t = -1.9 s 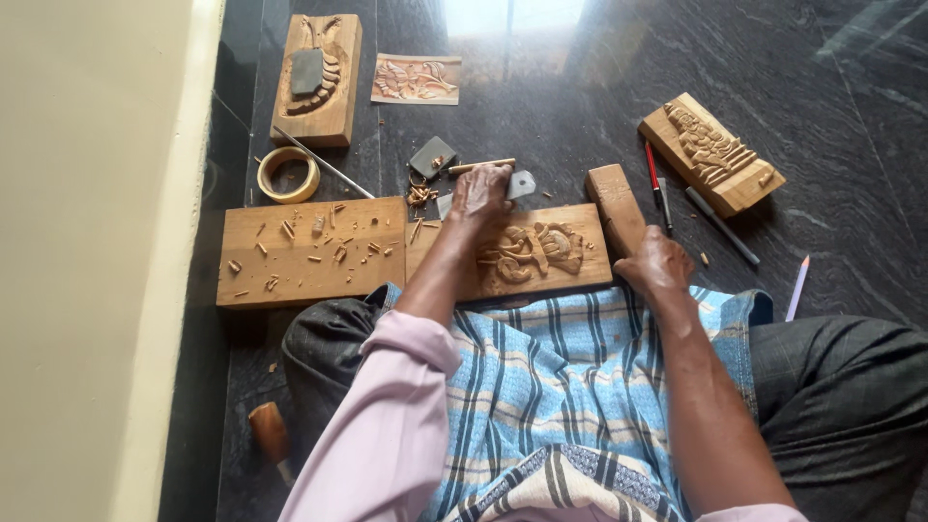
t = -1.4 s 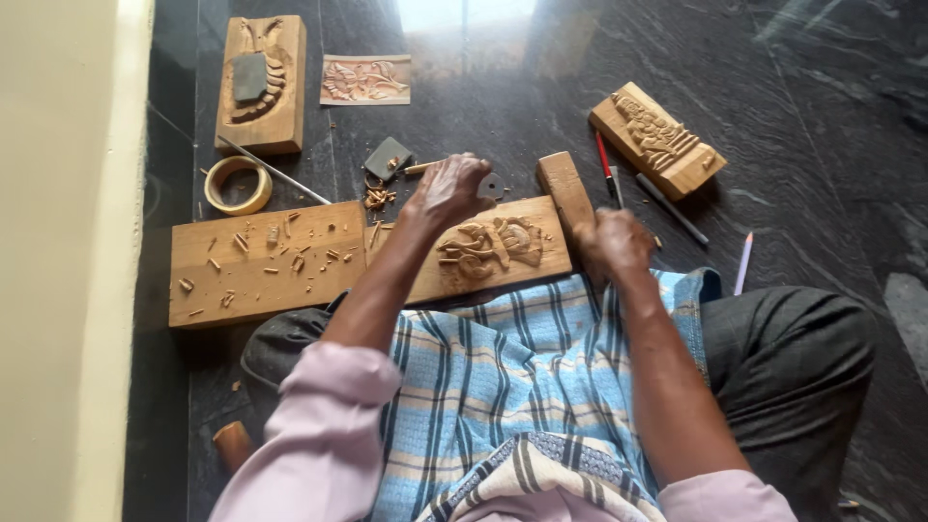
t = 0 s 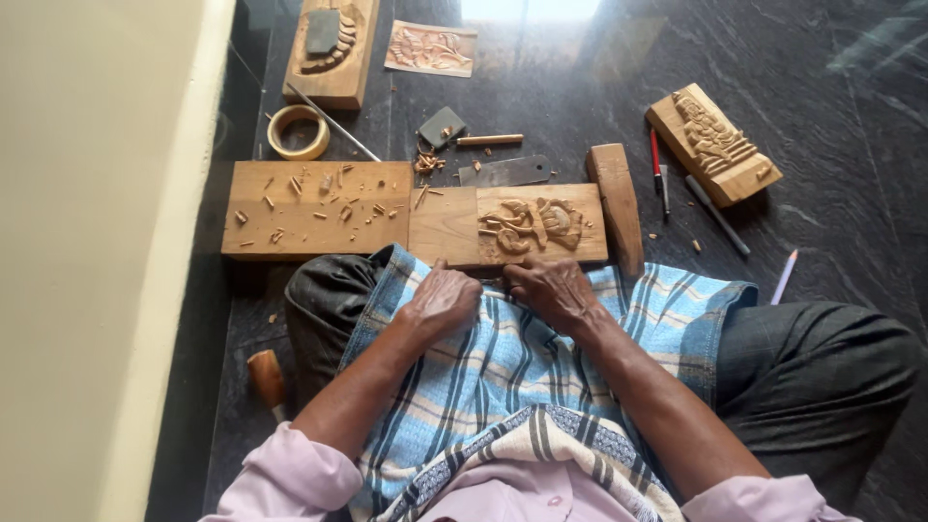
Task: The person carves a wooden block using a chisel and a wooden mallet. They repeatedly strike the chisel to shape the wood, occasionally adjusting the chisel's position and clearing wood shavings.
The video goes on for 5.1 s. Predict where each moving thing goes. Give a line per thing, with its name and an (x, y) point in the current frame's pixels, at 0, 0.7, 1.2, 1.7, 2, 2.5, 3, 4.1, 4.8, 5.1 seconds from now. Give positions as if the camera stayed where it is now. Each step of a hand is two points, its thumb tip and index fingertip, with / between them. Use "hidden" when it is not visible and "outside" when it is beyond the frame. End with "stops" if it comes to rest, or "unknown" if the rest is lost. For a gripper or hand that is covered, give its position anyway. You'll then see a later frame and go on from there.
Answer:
wooden mallet: (618, 207) (618, 207) (618, 194) (613, 187) (614, 192) (644, 145) (636, 145) (597, 126) (572, 144) (577, 147)
small chisel with dark handle: hidden (580, 222) (488, 143) (491, 159) (499, 160) (512, 171) (513, 157) (519, 176) stops
left hand: (462, 297)/(461, 312) (571, 225)/(570, 231) (500, 141)/(498, 142) (499, 168)/(497, 162) (495, 175)/(503, 169) (494, 186)/(513, 182) (523, 156)/(533, 147) (534, 176)/(540, 177) (538, 180)/(539, 180) (538, 184)/(532, 188)
right hand: (508, 288)/(516, 278) (593, 229)/(594, 219) (611, 251)/(641, 235) (606, 251)/(633, 219) (616, 246)/(638, 235) (623, 192)/(644, 184) (620, 184)/(637, 186) (595, 190)/(619, 146) (584, 205)/(603, 146) (576, 212)/(598, 159)

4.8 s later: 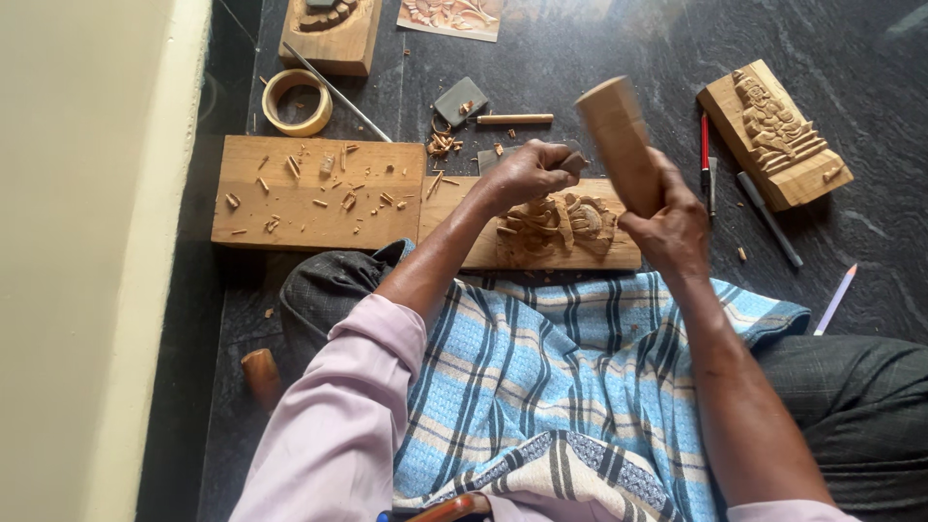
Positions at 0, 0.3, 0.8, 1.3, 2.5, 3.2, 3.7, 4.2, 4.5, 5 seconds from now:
wooden mallet: (625, 151) (631, 154) (626, 162) (616, 165) (662, 176) (662, 164) (613, 176) (631, 183) (643, 189) (648, 183)
small chisel with dark handle: (555, 175) (556, 179) (555, 181) (556, 186) (531, 180) (540, 189) (542, 189) (562, 190) (558, 190) (547, 178)
left hand: (574, 180)/(575, 180) (573, 184)/(566, 187) (572, 186)/(572, 185) (571, 195)/(578, 187) (556, 182)/(559, 180) (554, 200)/(563, 196) (558, 201)/(566, 195) (574, 202)/(588, 196) (575, 203)/(578, 199) (569, 190)/(557, 190)
right hand: (626, 212)/(654, 145) (616, 219)/(646, 159) (612, 223)/(647, 162) (616, 225)/(649, 163) (647, 242)/(685, 176) (652, 234)/(701, 165) (630, 232)/(662, 172) (619, 245)/(667, 181) (621, 251)/(670, 194) (625, 246)/(669, 183)

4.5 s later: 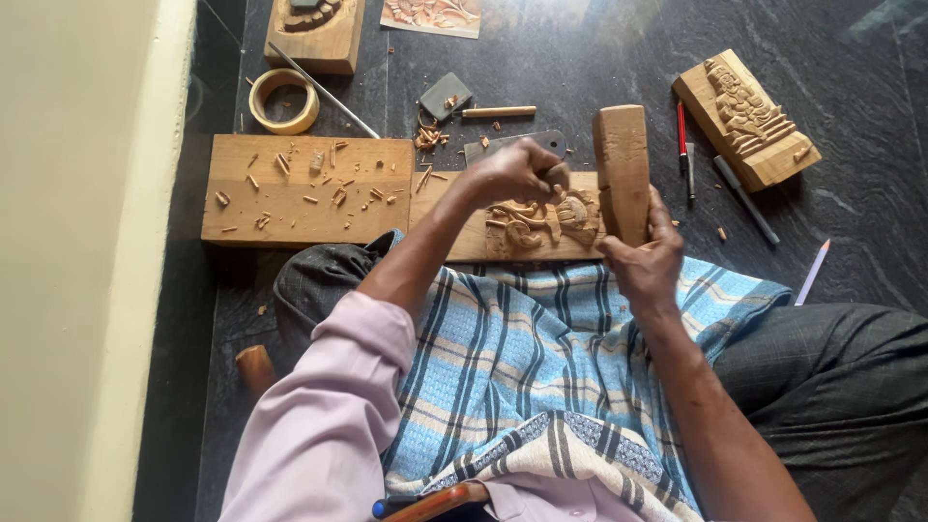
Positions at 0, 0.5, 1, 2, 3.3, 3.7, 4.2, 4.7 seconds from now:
wooden mallet: (624, 180) (627, 173) (637, 158) (607, 174) (636, 170) (632, 167) (619, 168) (613, 170)
left hand: (559, 195)/(562, 192) (553, 182)/(542, 181) (549, 186)/(546, 181) (561, 197)/(565, 186) (557, 179)/(558, 178) (545, 187)/(543, 184) (537, 190)/(557, 189) (535, 195)/(557, 195)
right hand: (604, 240)/(649, 184) (608, 234)/(647, 172) (618, 226)/(666, 159) (598, 232)/(637, 169) (614, 231)/(658, 171) (609, 228)/(653, 165) (604, 232)/(648, 169) (602, 234)/(646, 167)

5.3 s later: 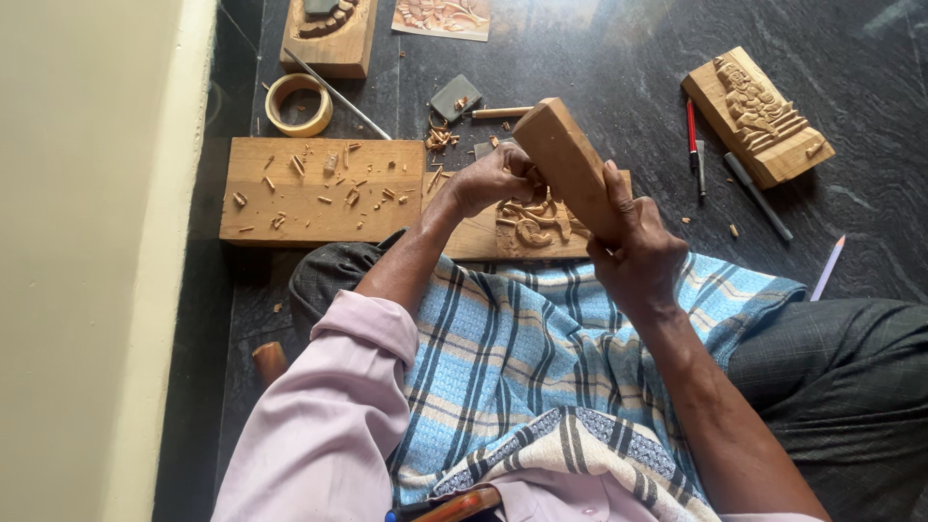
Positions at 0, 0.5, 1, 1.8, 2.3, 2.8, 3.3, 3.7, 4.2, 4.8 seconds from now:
wooden mallet: (576, 174) (587, 176) (597, 182) (590, 196) (593, 191) (591, 191) (592, 182) (611, 118) (548, 161) (589, 136)
small chisel with dark handle: (528, 181) (537, 182) (546, 183) (482, 153) (460, 159) (487, 173) (489, 170) (500, 172) (498, 185) (496, 174)
left hand: (533, 194)/(552, 191) (542, 196)/(553, 200) (549, 191)/(560, 196) (504, 139)/(506, 145) (482, 157)/(482, 163) (507, 191)/(498, 189) (507, 185)/(497, 189) (509, 190)/(503, 187) (505, 188)/(497, 198) (504, 189)/(493, 196)
right hand: (602, 218)/(625, 168) (594, 227)/(635, 163) (595, 237)/(639, 172) (589, 252)/(621, 191) (594, 248)/(620, 188) (594, 248)/(619, 191) (594, 242)/(617, 183) (612, 191)/(647, 140) (594, 192)/(593, 147) (617, 202)/(647, 130)

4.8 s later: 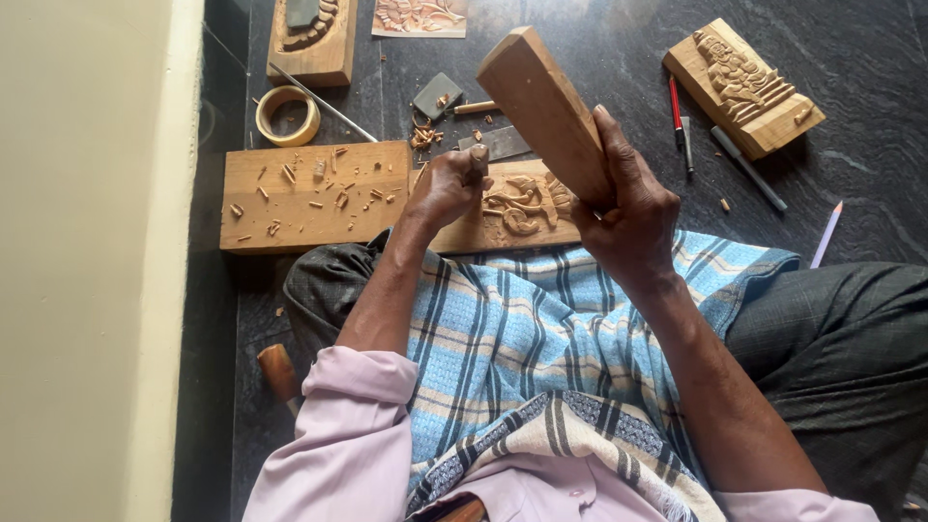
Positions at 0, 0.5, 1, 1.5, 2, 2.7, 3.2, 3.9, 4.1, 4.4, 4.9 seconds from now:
wooden mallet: (552, 123) (527, 159) (556, 130) (518, 163) (581, 136) (640, 133) (660, 152) (635, 164) (638, 167) (589, 191) (602, 188)
small chisel with dark handle: (477, 167) (480, 176) (476, 169) (477, 183) (470, 155) (530, 172) (567, 194) (564, 190) (562, 187) (547, 180) (543, 178)
left hand: (487, 181)/(476, 189) (490, 183)/(481, 186) (490, 184)/(477, 191) (488, 182)/(486, 194) (488, 162)/(487, 171) (536, 170)/(550, 149) (582, 171)/(570, 163) (551, 183)/(553, 160) (549, 189)/(554, 178) (548, 184)/(548, 175) (540, 184)/(544, 174)
right hand: (589, 188)/(606, 113) (576, 183)/(575, 141) (595, 185)/(611, 116) (570, 192)/(558, 149) (603, 202)/(626, 123) (613, 209)/(659, 133) (625, 217)/(659, 164) (608, 227)/(641, 171) (603, 227)/(640, 190) (566, 256)/(615, 191) (570, 251)/(625, 176)

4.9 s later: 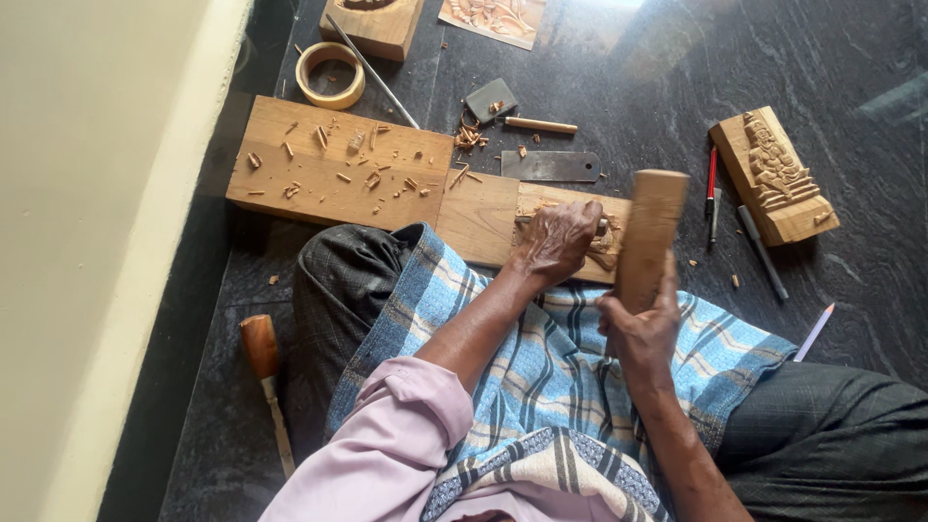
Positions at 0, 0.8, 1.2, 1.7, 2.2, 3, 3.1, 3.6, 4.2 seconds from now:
wooden mallet: (647, 249) (652, 239) (640, 239) (728, 241) (635, 244) (777, 244) (788, 245) (773, 243) (767, 245)
flat metal scraper blade: (551, 165) (551, 165) (551, 165) (551, 165) (551, 165) (551, 165) (551, 165) (548, 179) (501, 78)
small chisel with dark handle: (581, 222) (585, 217) (581, 212) (597, 233) (589, 224) (636, 171) (638, 172) (642, 153) (642, 153)
left hand: (578, 227)/(585, 218) (587, 218)/(589, 211) (580, 210)/(584, 199) (597, 224)/(596, 221) (585, 224)/(584, 220) (646, 167)/(639, 147) (651, 168)/(648, 142) (589, 160)/(580, 166) (495, 19)/(497, 27)
right hand: (601, 300)/(671, 244) (617, 292)/(686, 236) (610, 294)/(667, 237) (669, 282)/(725, 237) (617, 297)/(674, 236) (717, 278)/(752, 253) (723, 276)/(760, 252) (716, 273)/(747, 246) (715, 275)/(739, 255)

